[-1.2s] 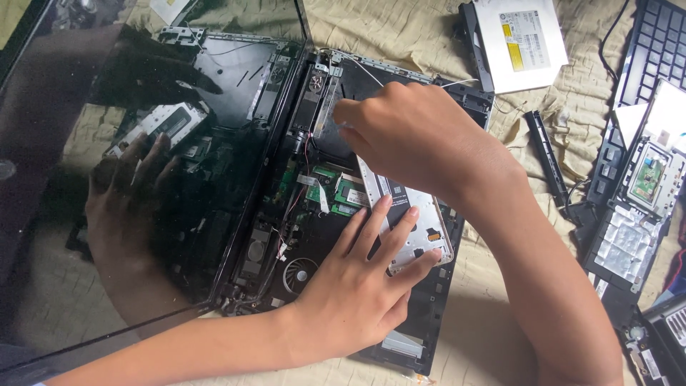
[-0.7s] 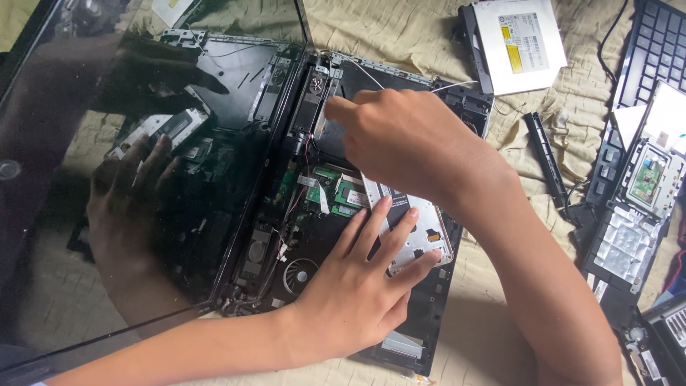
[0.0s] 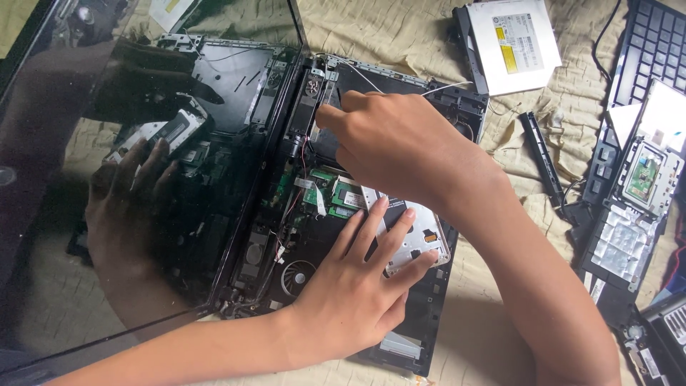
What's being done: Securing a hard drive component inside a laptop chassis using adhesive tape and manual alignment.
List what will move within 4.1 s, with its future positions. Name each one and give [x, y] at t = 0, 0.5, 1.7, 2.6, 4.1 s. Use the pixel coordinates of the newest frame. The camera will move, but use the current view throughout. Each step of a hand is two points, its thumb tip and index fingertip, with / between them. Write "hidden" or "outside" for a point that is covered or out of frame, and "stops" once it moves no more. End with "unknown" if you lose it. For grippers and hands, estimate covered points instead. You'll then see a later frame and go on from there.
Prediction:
right hand: [349, 138]/[340, 131] [356, 138]/[318, 126] [347, 132]/[344, 134] [361, 134]/[331, 129] [364, 111]/[383, 127]

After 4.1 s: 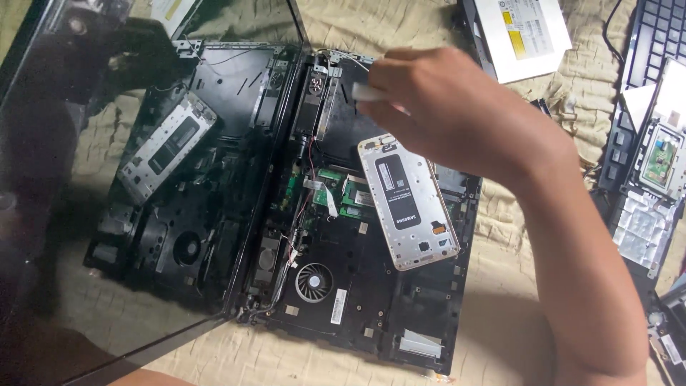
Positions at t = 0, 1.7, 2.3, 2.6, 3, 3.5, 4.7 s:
silver Samsung metal plate with black label: [407, 202] [407, 202] [408, 203] [409, 207] [399, 212] [391, 208] [396, 192]
small strip of white tape: [370, 93] [368, 137] [361, 135] [356, 135] [343, 135] [351, 134] [331, 62]
right hand: [362, 103]/[382, 118] [367, 137]/[388, 144] [406, 133]/[398, 145] [394, 131]/[386, 144] [370, 133]/[361, 132] [391, 144]/[374, 135] [333, 71]/[340, 64]

